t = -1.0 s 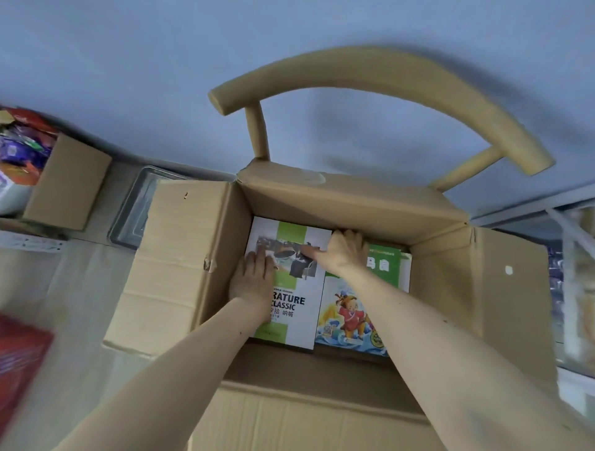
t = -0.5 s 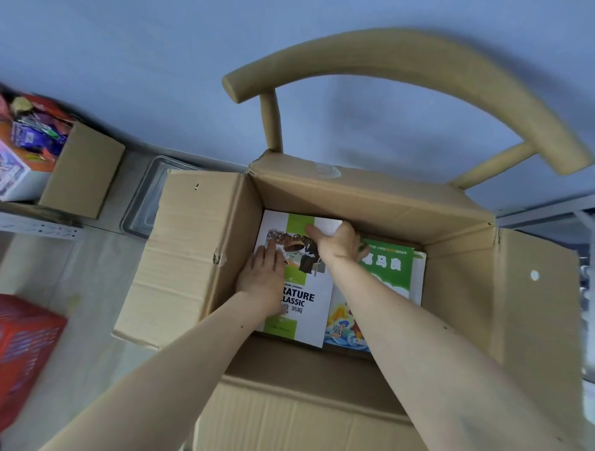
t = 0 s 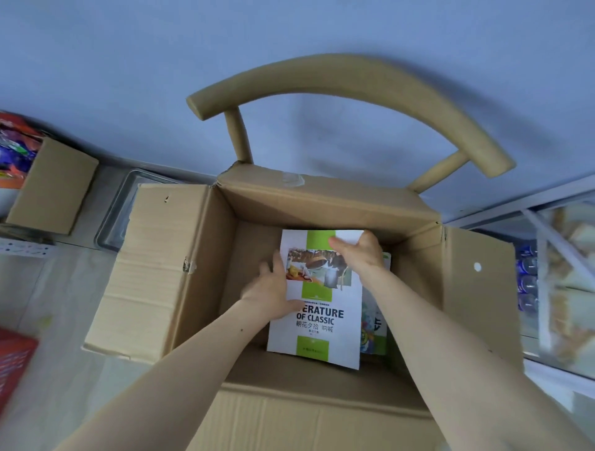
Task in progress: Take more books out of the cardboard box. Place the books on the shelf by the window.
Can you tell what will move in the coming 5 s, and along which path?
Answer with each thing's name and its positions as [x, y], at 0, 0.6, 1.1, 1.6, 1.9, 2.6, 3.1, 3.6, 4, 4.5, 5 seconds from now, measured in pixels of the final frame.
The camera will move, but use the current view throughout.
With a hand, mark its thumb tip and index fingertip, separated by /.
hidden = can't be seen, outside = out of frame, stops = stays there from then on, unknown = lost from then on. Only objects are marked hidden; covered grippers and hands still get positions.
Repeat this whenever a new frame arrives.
white and green Literature of Classic book: [318, 298] [338, 298] [340, 298] [310, 283] [300, 270] hidden hidden hidden hidden hidden hidden
left hand: [303, 302]/[273, 248] [332, 288]/[307, 279] [335, 287]/[321, 283] [303, 284]/[292, 264] [284, 268]/[276, 243] unknown
right hand: [327, 235]/[347, 241] [352, 243]/[378, 245] [349, 243]/[379, 241] [332, 249]/[354, 227] [317, 234]/[346, 204] unknown

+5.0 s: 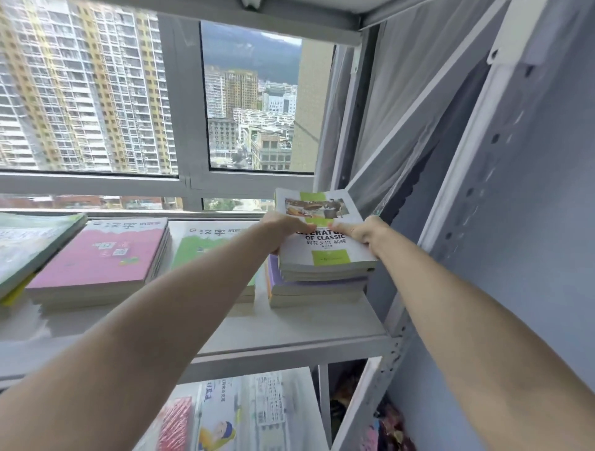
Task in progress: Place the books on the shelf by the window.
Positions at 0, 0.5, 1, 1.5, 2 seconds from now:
left hand: [321, 233]/[304, 233] [316, 236]/[287, 235] [312, 239]/[284, 240] [310, 243]/[276, 249] [301, 248]/[272, 252]

